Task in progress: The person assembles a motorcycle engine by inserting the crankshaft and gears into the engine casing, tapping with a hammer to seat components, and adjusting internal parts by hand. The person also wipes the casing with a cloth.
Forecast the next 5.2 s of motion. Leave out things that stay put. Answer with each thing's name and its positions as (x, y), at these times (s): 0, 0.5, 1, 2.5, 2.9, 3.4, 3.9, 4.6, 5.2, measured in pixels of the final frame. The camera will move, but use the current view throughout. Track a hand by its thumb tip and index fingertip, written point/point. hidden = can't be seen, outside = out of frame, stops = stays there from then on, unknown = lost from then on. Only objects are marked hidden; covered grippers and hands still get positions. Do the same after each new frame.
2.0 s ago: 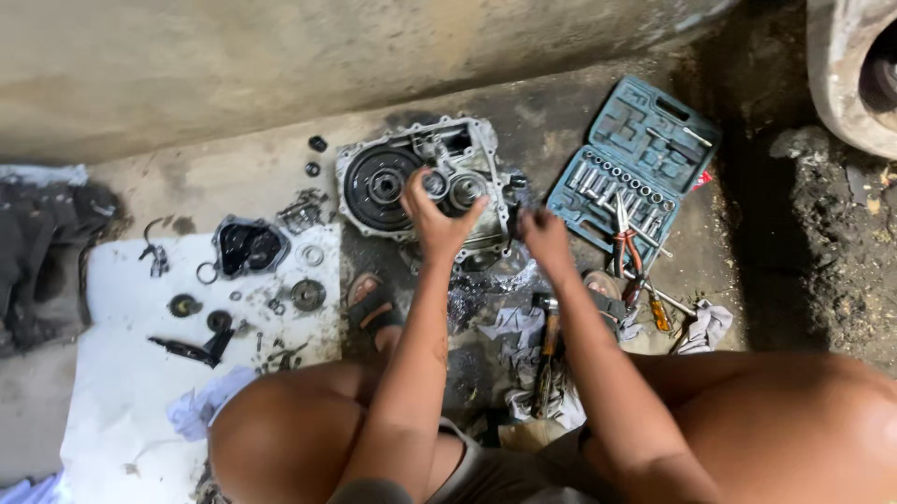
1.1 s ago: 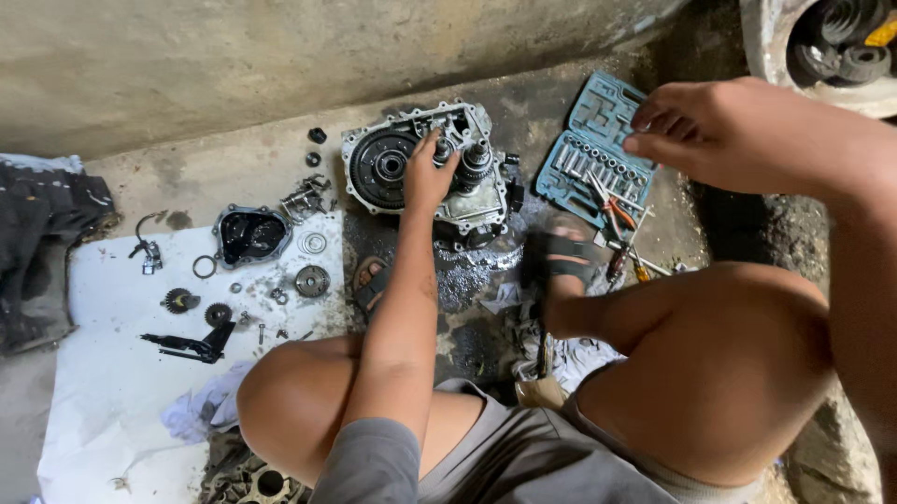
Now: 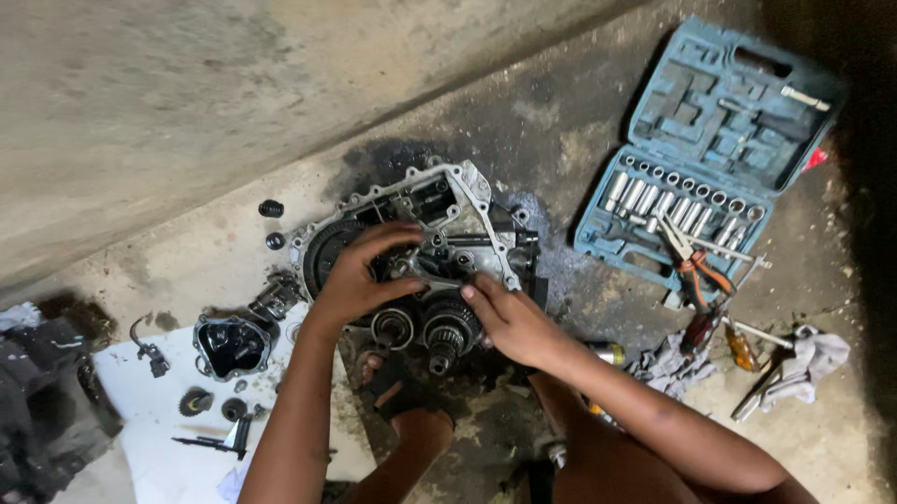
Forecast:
left hand: (418, 280)/(423, 237) (410, 272)/(389, 257) (398, 275)/(385, 266) (389, 281)/(371, 270) (384, 278)/(367, 271) (334, 263)/(328, 260) (406, 370)/(397, 350) (439, 337)/(437, 318) (439, 322)/(447, 311)
right hand: (470, 290)/(474, 281) (463, 284)/(454, 300) (438, 294)/(420, 301) (459, 315)/(445, 315) (444, 349)/(439, 335) (480, 301)/(469, 295) (423, 281)/(429, 294) (438, 276)/(441, 284) (480, 252)/(477, 254)

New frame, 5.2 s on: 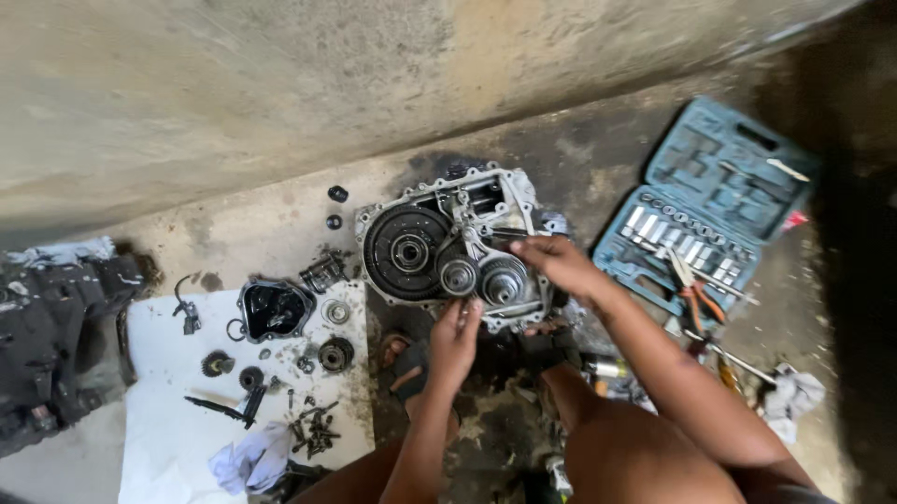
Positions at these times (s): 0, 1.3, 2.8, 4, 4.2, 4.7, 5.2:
metal gearbox casing with gear shafts: (451, 249) (451, 249) (464, 245) (474, 286) (504, 297) (495, 286) (452, 270)
left hand: (472, 305)/(477, 300) (461, 289)/(425, 255) (493, 268)/(488, 271) (329, 327)/(339, 326) (354, 307)/(365, 308) (339, 270)/(349, 260) (302, 276)/(314, 270)
right hand: (517, 248)/(511, 254) (759, 386)/(725, 349) (559, 234)/(548, 248) (562, 269)/(555, 294) (588, 282)/(595, 315) (560, 275)/(572, 290) (765, 434)/(810, 413)

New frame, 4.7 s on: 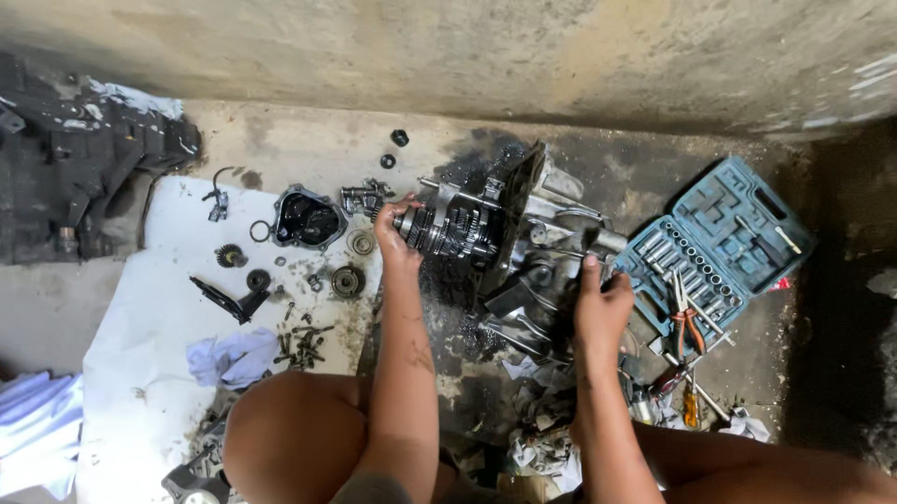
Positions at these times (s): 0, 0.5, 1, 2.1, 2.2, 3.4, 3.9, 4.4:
metal gearbox casing with gear shafts: (533, 252) (483, 238) (412, 244) (412, 236) (418, 232) (402, 240) (388, 249) (381, 249)
mallet with orange and black handle: (643, 413) (643, 413) (643, 413) (706, 487) outside (654, 296) (642, 283) (710, 295)
left hand: (394, 199)/(405, 193) (358, 194)/(368, 193) (329, 197)/(336, 192) (331, 189)/(338, 187) (329, 192)/(334, 190) (318, 205)/(340, 196) (310, 210)/(315, 195) (297, 214)/(305, 211)
right hand: (591, 260)/(592, 280) (764, 382)/(804, 369) (662, 410)/(664, 413) (688, 462)/(682, 473) (778, 491)/(754, 501) (646, 285)/(627, 291) (626, 271)/(609, 289) (653, 290)/(628, 297)

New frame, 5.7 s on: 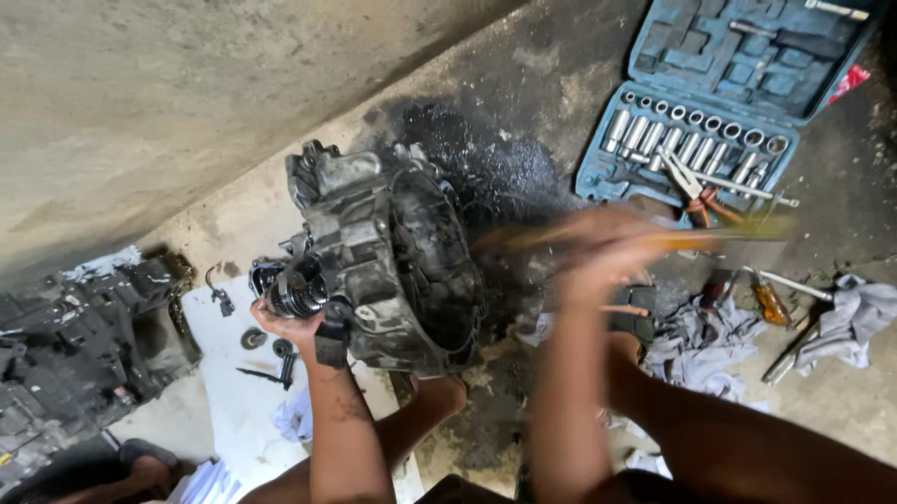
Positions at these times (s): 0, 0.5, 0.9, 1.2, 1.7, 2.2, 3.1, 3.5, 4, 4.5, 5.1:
metal gearbox casing with gear shafts: (378, 263) (376, 262) (377, 264) (383, 264) (377, 265) (378, 270) (403, 269) (489, 286) (476, 316) (485, 311) (470, 318)
mallet with orange and black handle: (638, 241) (546, 236) (548, 237) (640, 242) (551, 236) (586, 230) (604, 227) (611, 205) (568, 243) (566, 242) (547, 246)
left hand: (257, 300)/(270, 279) (285, 297)/(251, 296) (321, 286)/(261, 297) (315, 287)/(266, 293) (273, 302)/(262, 282) (255, 298)/(266, 275) (284, 321)/(296, 292) (339, 328)/(343, 300) (353, 336)/(362, 314) (351, 331)/(362, 311) (356, 329)/(367, 308)
right hand: (644, 205)/(618, 232) (565, 209)/(564, 222) (564, 213)/(555, 226) (639, 213)/(611, 227) (556, 209)/(544, 213) (588, 211)/(571, 220) (583, 201)/(572, 210) (594, 191)/(612, 218) (570, 227)/(597, 242) (574, 224)/(600, 224) (575, 199)/(574, 213)

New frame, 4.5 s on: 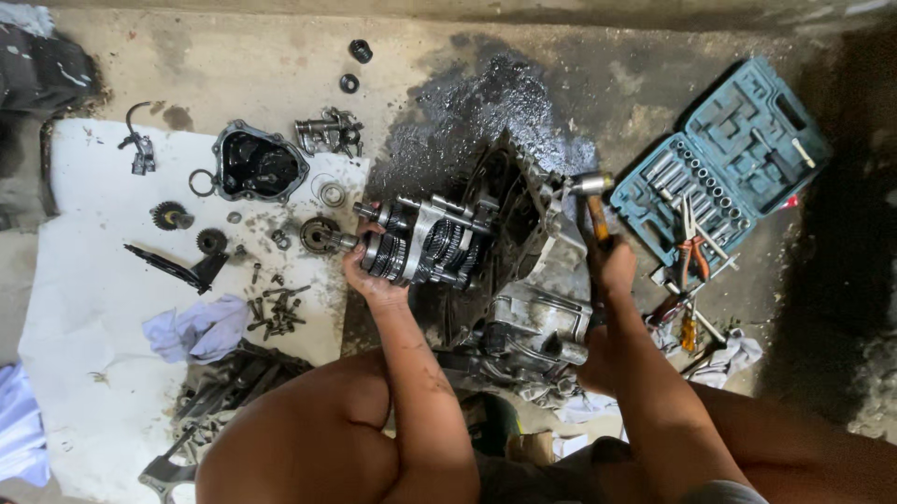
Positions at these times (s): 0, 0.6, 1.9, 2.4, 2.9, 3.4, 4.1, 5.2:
metal gearbox casing with gear shafts: (516, 273) (509, 274) (523, 272) (578, 217) (593, 182) (592, 174) (512, 181) (445, 179)
mallet with orange and black handle: (600, 238) (600, 234) (601, 213) (601, 213) (601, 213) (601, 213) (601, 213) outside
left hand: (358, 248)/(376, 232) (370, 247)/(386, 230) (388, 242)/(384, 209) (444, 173)/(425, 158) (421, 148)/(405, 144) (415, 163)/(402, 158) (338, 161)/(355, 158) (303, 160)/(317, 142)
right hand: (588, 228)/(604, 237) (617, 207)/(602, 219) (623, 299)/(606, 302) (707, 198)/(693, 208) (718, 95)/(712, 110) (684, 77)/(678, 89) (667, 119)/(642, 163) outside

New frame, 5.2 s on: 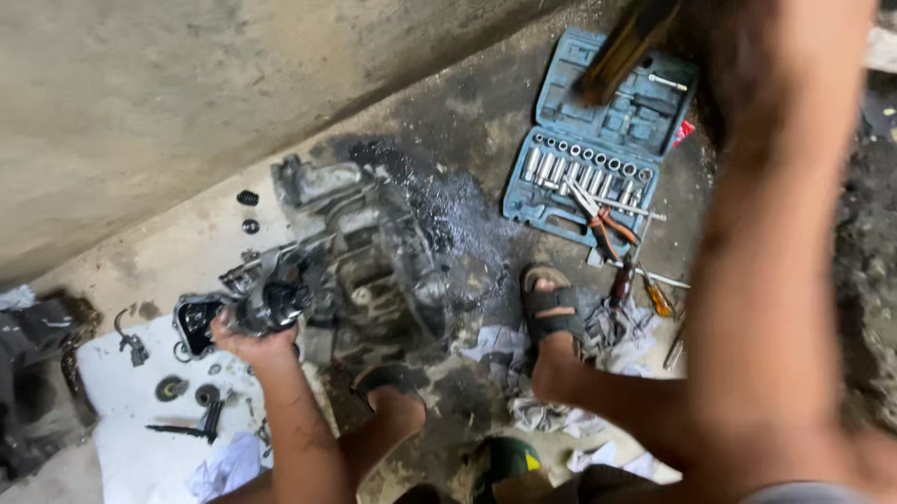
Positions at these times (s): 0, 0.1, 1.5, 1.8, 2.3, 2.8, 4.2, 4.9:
metal gearbox casing with gear shafts: (357, 263) (348, 271) (343, 295) (341, 295) (335, 298) (333, 298) (408, 249) (411, 248)
mallet with orange and black handle: (638, 35) (652, 50) (507, 252) (595, 234) (505, 249) (548, 238) (579, 224) (586, 219)
left hand: (220, 311)/(232, 289) (218, 314)/(231, 291) (195, 330)/(205, 312) (198, 339)/(212, 321) (240, 329)/(212, 330) (223, 327)/(208, 318) (277, 330)/(273, 297) (254, 340)/(236, 304)
right hand: outside/(781, 15) outside/(740, 63) (546, 226)/(533, 251) (604, 201)/(586, 232) (522, 207)/(515, 240) (570, 219)/(551, 243) (587, 183)/(594, 208) (586, 184)/(590, 196)

